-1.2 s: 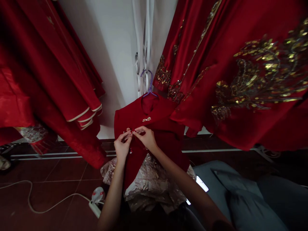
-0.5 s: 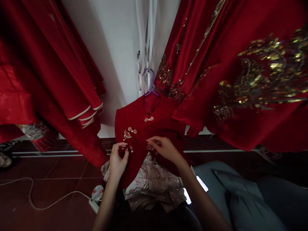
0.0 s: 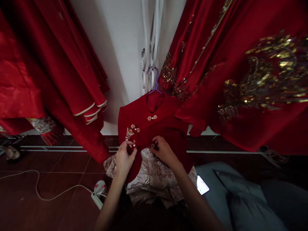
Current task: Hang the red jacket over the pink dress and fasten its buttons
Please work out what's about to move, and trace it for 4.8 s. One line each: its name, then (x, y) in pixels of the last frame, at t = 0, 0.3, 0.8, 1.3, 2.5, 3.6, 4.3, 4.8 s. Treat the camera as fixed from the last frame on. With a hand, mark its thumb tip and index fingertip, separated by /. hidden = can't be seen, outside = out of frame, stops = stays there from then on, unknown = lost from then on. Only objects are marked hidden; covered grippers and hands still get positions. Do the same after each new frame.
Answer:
left hand: (134, 148)/(133, 145) (142, 149)/(141, 149) (139, 147)/(138, 144) (140, 148)/(139, 144) (140, 149)/(139, 145) (142, 150)/(141, 147) stops
right hand: (152, 150)/(152, 143) (155, 148)/(156, 144) (141, 147)/(144, 143) (143, 146)/(142, 143) (143, 145)/(141, 142) (146, 147)/(145, 143) stops

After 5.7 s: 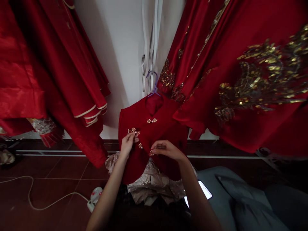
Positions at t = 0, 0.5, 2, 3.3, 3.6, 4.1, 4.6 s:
red jacket with jeweled buttons: (153, 133) (153, 133) (156, 112) (122, 149) stops
pink brocade dress: (153, 183) (153, 183) (153, 183) (160, 157) (159, 159) (163, 159) (164, 159)
left hand: (135, 132)/(137, 133) (138, 131)/(138, 132) (130, 111)/(134, 100) (128, 110)/(130, 109) (121, 126)/(120, 129) (153, 131)/(153, 130) (150, 138)/(151, 137)
right hand: (153, 152)/(152, 151) (151, 154)/(150, 153) (160, 110)/(170, 110) (188, 107)/(187, 108) (193, 123)/(193, 125) (193, 113)/(191, 112) (209, 113)/(211, 113)

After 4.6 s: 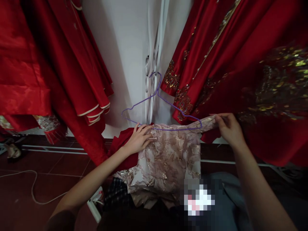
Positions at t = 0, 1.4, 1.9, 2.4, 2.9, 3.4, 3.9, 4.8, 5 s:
red jacket with jeweled buttons: (123, 149) (123, 149) (123, 149) (123, 149) (122, 153) (117, 148) (131, 138) (131, 134) (131, 135)
purple clothes hanger: (159, 106) (164, 103) (165, 103) (164, 103) (162, 103) (161, 103) (162, 104) (158, 103) (158, 103)
left hand: (152, 141)/(154, 139) (142, 124)/(143, 123) (127, 123)/(126, 123) (128, 115)/(129, 115) (128, 133)/(126, 132) (118, 115)/(119, 116) (155, 102)/(148, 108) (142, 107)/(138, 113) (142, 107)/(138, 112)
right hand: (216, 117)/(217, 117) (190, 109)/(190, 111) (195, 105)/(194, 108) (194, 105)/(194, 108) (189, 109)/(189, 113) (187, 109)/(188, 114) (189, 111)/(193, 118) (155, 117)/(152, 119) (154, 117)/(149, 117)

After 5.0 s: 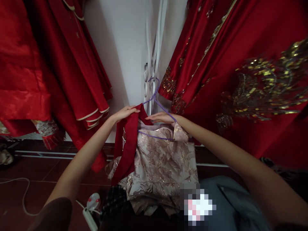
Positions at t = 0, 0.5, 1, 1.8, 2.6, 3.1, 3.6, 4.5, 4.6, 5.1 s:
red jacket with jeweled buttons: (129, 138) (133, 132) (143, 118) (152, 124) (154, 128) (153, 131) (153, 131) (153, 132) stops
purple clothes hanger: (154, 107) (154, 105) (157, 106) (156, 100) stops
left hand: (139, 111)/(136, 116) (142, 113)/(137, 119) (143, 114)/(138, 120) (142, 117)/(140, 120) (154, 134)/(156, 130) (150, 134)/(152, 131) (154, 135)/(154, 134) (154, 134)/(153, 135) (155, 135)/(155, 136) (151, 145)/(149, 137)
right hand: (152, 121)/(147, 121) (156, 116)/(156, 110) (206, 108)/(203, 108) (156, 137)/(155, 139) (157, 134)/(157, 131) (157, 134)/(157, 131) (159, 133)/(156, 129) (158, 134)/(156, 128) (158, 133)/(156, 127) (147, 155)/(158, 133)

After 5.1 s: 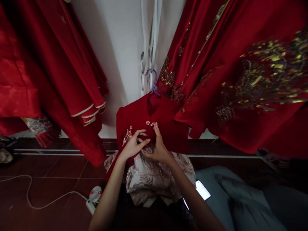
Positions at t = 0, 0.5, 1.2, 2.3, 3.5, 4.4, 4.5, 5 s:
left hand: (149, 140)/(147, 131) (153, 146)/(151, 143) (181, 156)/(182, 149) (148, 140)/(148, 136) (134, 132)/(132, 130) (132, 132)/(132, 130) (132, 136)/(130, 130) (136, 154)/(131, 147)
right hand: (145, 150)/(156, 127) (162, 140)/(161, 136) (171, 125)/(163, 122) (149, 143)/(154, 136) (136, 130)/(137, 128) (136, 129)/(138, 128) (137, 130)/(139, 128) (147, 154)/(148, 152)

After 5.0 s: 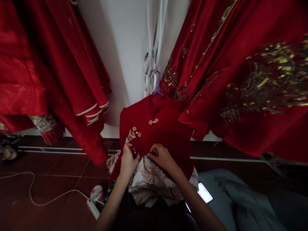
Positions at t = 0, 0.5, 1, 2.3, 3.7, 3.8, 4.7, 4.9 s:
left hand: (138, 154)/(133, 147) (142, 145)/(138, 140) (143, 149)/(140, 145) (133, 145)/(132, 144) (135, 134)/(136, 135) (137, 133)/(138, 132) (139, 125)/(148, 134) (152, 126)/(153, 128)
right hand: (150, 154)/(151, 153) (150, 140)/(151, 140) (147, 146)/(148, 141) (160, 137)/(160, 135) (153, 152)/(154, 151) (155, 154)/(156, 152) (157, 158)/(157, 154) (163, 162)/(162, 159)

